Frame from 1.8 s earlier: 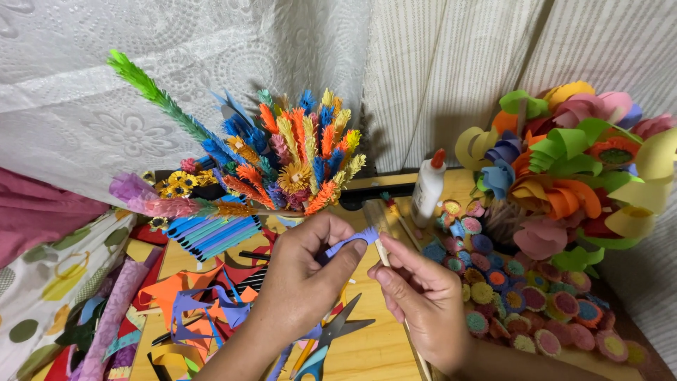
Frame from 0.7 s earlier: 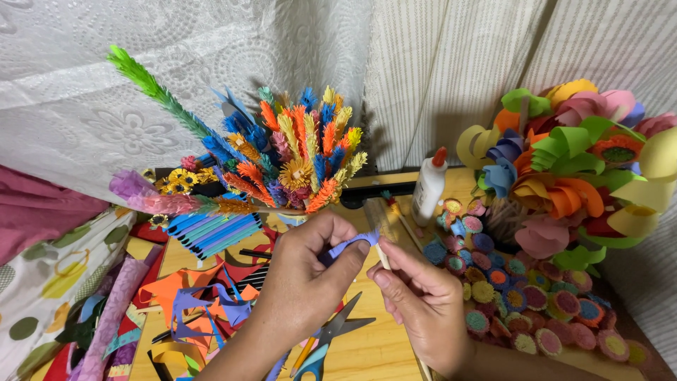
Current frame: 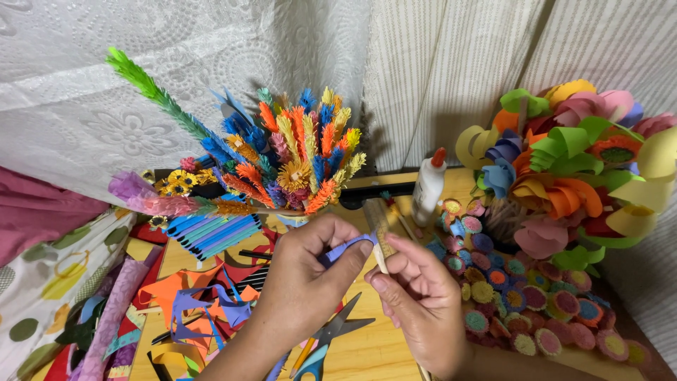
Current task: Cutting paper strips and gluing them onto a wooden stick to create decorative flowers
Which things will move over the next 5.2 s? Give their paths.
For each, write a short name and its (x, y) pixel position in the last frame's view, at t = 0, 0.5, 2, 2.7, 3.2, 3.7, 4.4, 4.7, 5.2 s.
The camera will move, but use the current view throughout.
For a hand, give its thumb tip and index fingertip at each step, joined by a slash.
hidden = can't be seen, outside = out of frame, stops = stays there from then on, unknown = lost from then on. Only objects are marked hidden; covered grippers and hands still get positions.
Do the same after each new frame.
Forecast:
left hand: (368, 242)/(359, 256) (366, 242)/(357, 256) (367, 238)/(359, 248) (369, 239)/(362, 245) (371, 240)/(365, 240) (370, 240)/(366, 243) (368, 240)/(363, 244) stops
right hand: (378, 283)/(389, 237) (375, 285)/(379, 244) (388, 272)/(380, 235) (390, 275)/(378, 236) (392, 270)/(377, 234) (386, 271)/(376, 232) (384, 268)/(376, 236) (386, 263)/(378, 231) (389, 263)/(380, 231)

